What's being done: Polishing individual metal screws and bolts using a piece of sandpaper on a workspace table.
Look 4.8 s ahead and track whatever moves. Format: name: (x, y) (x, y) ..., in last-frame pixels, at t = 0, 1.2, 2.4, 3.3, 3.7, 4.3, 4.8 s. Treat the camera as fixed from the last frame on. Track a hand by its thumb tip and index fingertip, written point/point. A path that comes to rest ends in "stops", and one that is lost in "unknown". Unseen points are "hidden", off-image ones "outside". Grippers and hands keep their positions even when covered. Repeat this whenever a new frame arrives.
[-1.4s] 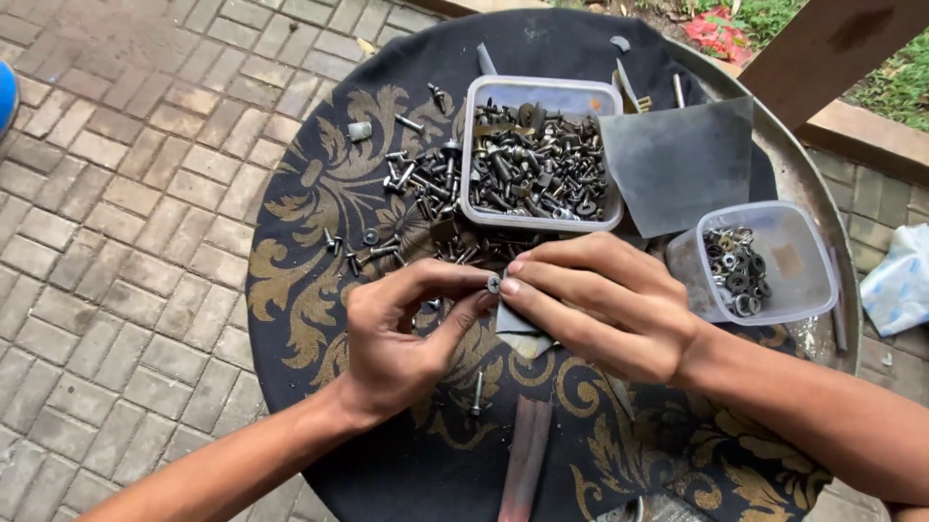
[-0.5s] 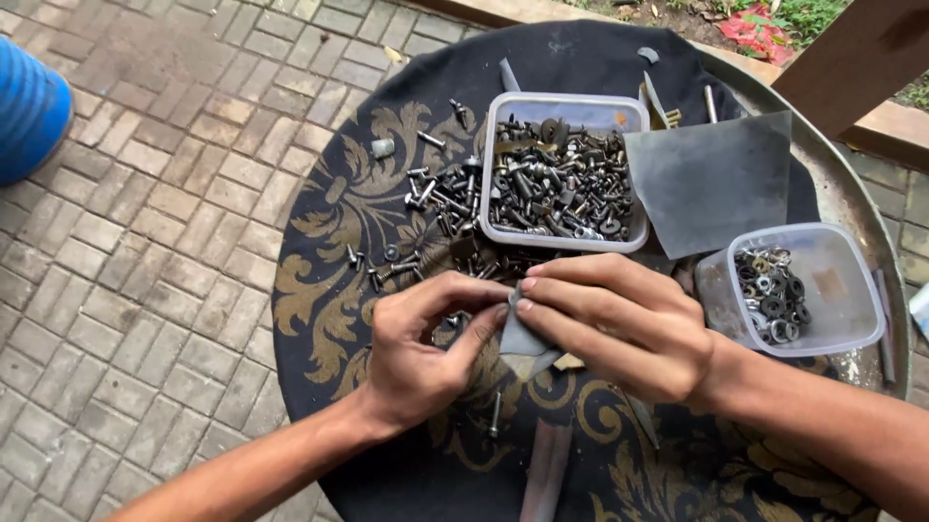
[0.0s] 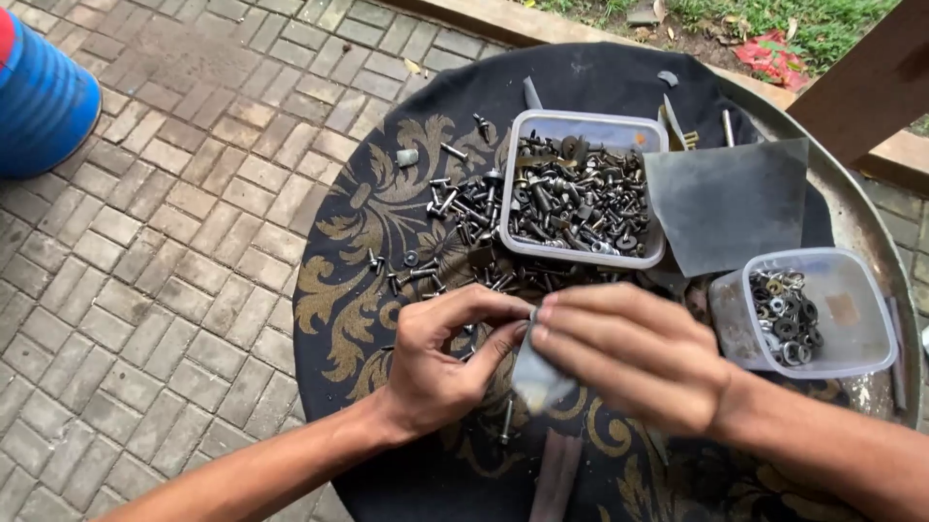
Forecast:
small folded gray sandpaper piece: (539, 371) (533, 372) (540, 369) (537, 326) (541, 347) (557, 325) (523, 369)
left hand: (522, 328)/(531, 310) (524, 322)/(532, 310) (527, 319)/(532, 320) (521, 308)/(535, 303) (524, 324)/(533, 318) (517, 328)/(523, 315) (512, 332)/(516, 326)
right hand: (573, 375)/(536, 334) (559, 377)/(534, 351) (548, 343)/(539, 326) (550, 339)/(533, 308) (555, 371)/(533, 320) (538, 331)/(538, 310) (549, 369)/(521, 342)

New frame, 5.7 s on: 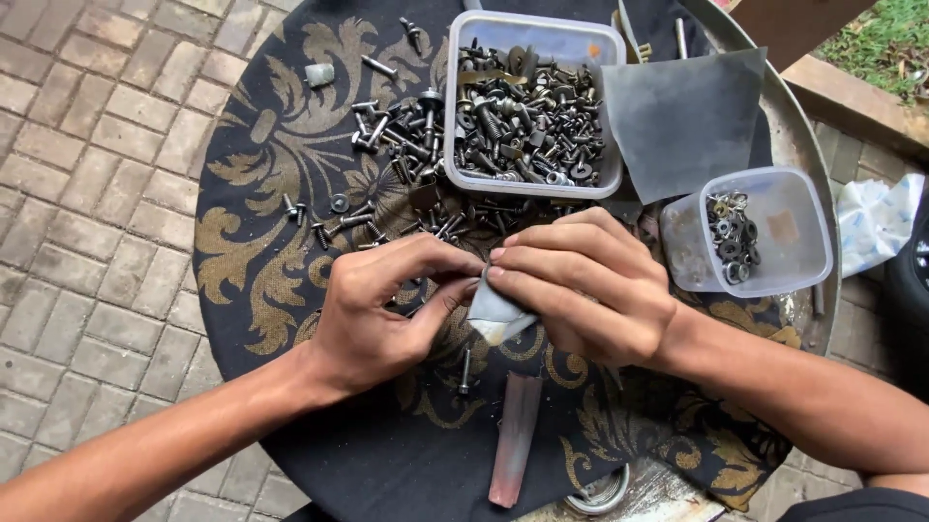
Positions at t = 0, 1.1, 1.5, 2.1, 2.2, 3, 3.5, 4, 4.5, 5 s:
small folded gray sandpaper piece: (498, 307) (476, 233) (476, 233) (476, 233) (476, 233) (462, 225) (473, 251) (487, 232) (484, 242) (500, 237)
left hand: (474, 281)/(478, 274) (478, 366)/(489, 341) (437, 273)/(473, 263) (459, 334)/(490, 336) (446, 306)/(485, 322) (414, 236)/(417, 220) (378, 165)/(364, 149) (430, 204)/(401, 175) (399, 209)/(403, 163) (437, 267)/(439, 240)
right hand: (535, 301)/(489, 273) (488, 373)/(522, 350) (522, 245)/(500, 248) (487, 370)/(535, 344) (487, 349)/(530, 339) (496, 261)/(479, 236) (510, 265)/(497, 252) (512, 244)/(499, 219) (510, 253)/(503, 241) (521, 237)/(508, 225)

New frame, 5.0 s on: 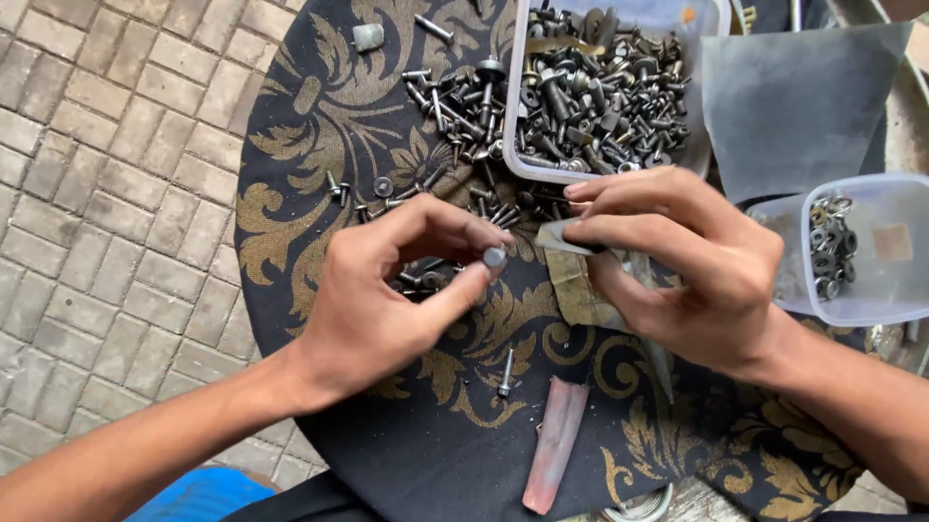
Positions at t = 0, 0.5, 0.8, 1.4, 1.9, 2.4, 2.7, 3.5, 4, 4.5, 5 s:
small folded gray sandpaper piece: (563, 238) (577, 249) (561, 280) (572, 263) (543, 309) (531, 305) (545, 323) (563, 298) (577, 281) (567, 295) (556, 333)
silver hex-head bolt: (493, 257) (518, 256) (522, 277) (525, 298) (529, 304) (523, 290) (523, 289) (538, 307) (541, 312) stops
left hand: (491, 269)/(496, 240) (510, 271)/(507, 250) (521, 299)/(513, 281) (497, 295)/(527, 294) (525, 310)/(519, 297) (513, 304)/(516, 287) (512, 297)/(521, 285) (532, 307)/(532, 305) (538, 316)/(536, 306) (526, 314)/(537, 310) (528, 317)/(534, 312)
right hand: (586, 238)/(574, 227) (572, 248)/(577, 235) (560, 285)/(564, 275) (573, 265)/(564, 258) (559, 326)/(539, 307) (558, 340)/(532, 318) (562, 347)/(536, 320) (580, 371)/(544, 331) (552, 337)/(551, 319) (551, 338)/(547, 332) (558, 370)/(537, 352)

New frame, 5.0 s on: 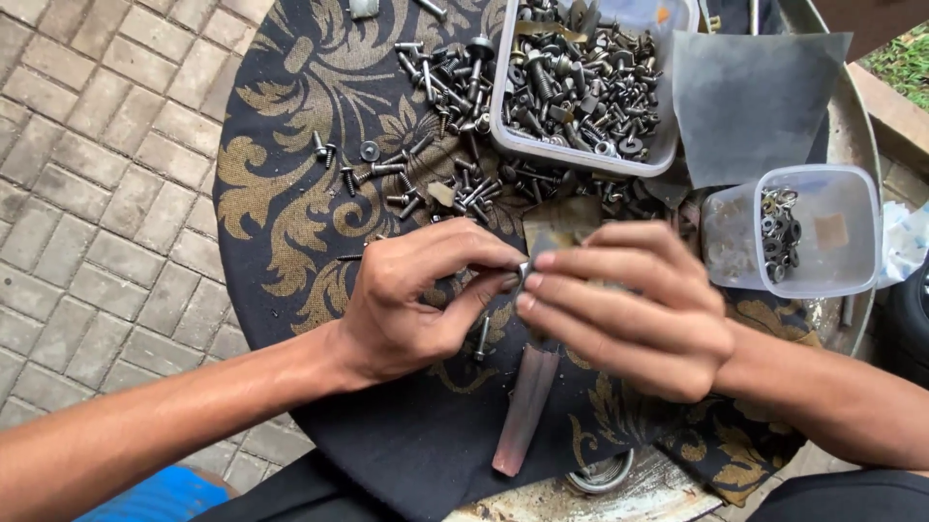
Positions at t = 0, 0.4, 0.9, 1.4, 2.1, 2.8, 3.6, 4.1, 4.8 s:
small folded gray sandpaper piece: (540, 283) (533, 292) (537, 270) (540, 260) (530, 289) (522, 304) (543, 257) (529, 285) (524, 298)
left hand: (513, 272)/(519, 266) (512, 270)/(515, 264) (515, 273)/(519, 266) (514, 269)/(518, 262) (510, 269)/(514, 261) (502, 267)/(508, 268) (507, 267)/(513, 270) (494, 266)/(511, 272) (496, 267)/(505, 268)
right hand: (540, 318)/(521, 302) (513, 329)/(512, 310) (528, 309)/(523, 286) (545, 298)/(530, 276) (521, 316)/(514, 292) (532, 340)/(507, 319) (535, 301)/(527, 285) (511, 324)/(506, 317) (506, 330)/(503, 328)

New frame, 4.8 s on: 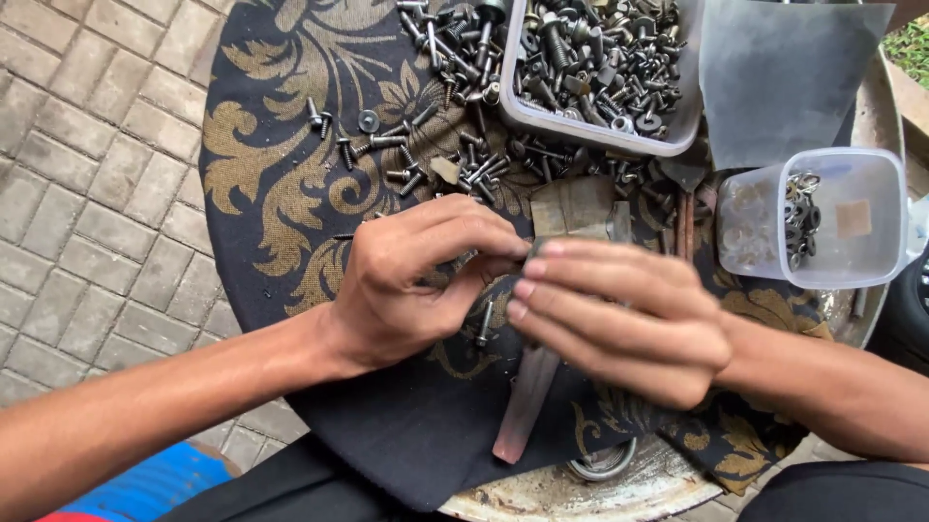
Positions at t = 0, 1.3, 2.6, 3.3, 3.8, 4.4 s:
small folded gray sandpaper piece: (533, 283) (551, 246) (578, 222) (560, 257) (539, 279) (544, 279)
silver hex-head bolt: hidden (529, 259) (517, 218) (511, 254) (514, 271) (515, 273)
left hand: (503, 249)/(513, 250) (509, 245)/(522, 255) (508, 222)/(515, 209) (502, 256)/(509, 253) (508, 274)/(512, 265) (502, 275)/(512, 266)
right hand: (512, 316)/(509, 314) (578, 320)/(532, 270) (600, 243)/(574, 228) (603, 304)/(551, 252) (555, 301)/(531, 284) (557, 310)/(530, 295)

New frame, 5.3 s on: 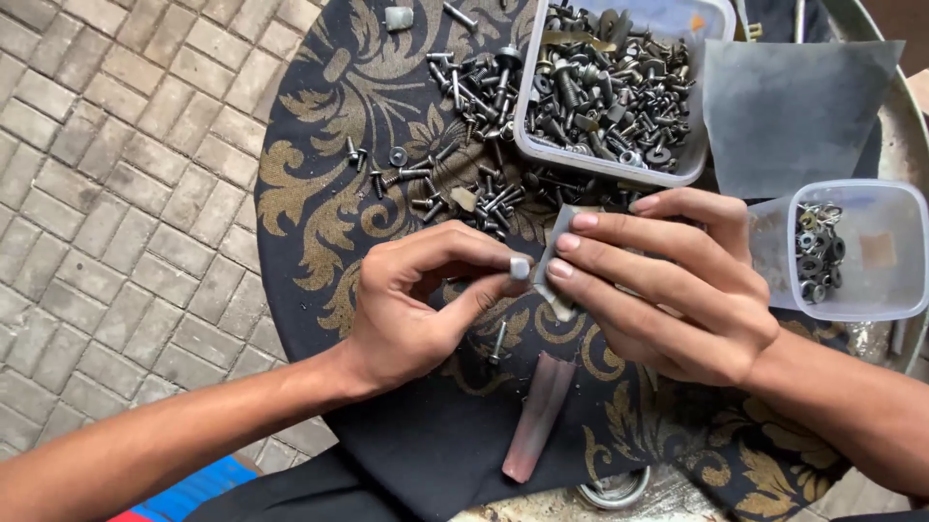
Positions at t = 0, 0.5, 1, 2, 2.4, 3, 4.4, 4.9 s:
small folded gray sandpaper piece: (556, 258) (549, 243) (524, 288) (535, 263) (539, 265) (527, 268) (522, 311) (509, 331)
silver hex-head bolt: (520, 268) (522, 258) (516, 260) (518, 274) (521, 274) (517, 277) (513, 291) hidden
left hand: (521, 277)/(518, 266) (515, 270)/(515, 267) (505, 269)/(506, 263) (509, 280)/(512, 277) (512, 286)/(516, 280) (516, 278)/(518, 279) (496, 285)/(508, 281) (471, 281)/(503, 292)
right hand: (577, 284)/(545, 274) (557, 271)/(534, 259) (516, 311)/(507, 302) (553, 315)/(523, 278) (553, 315)/(529, 279) (575, 336)/(520, 284) (543, 343)/(518, 309) (514, 346)/(499, 332)

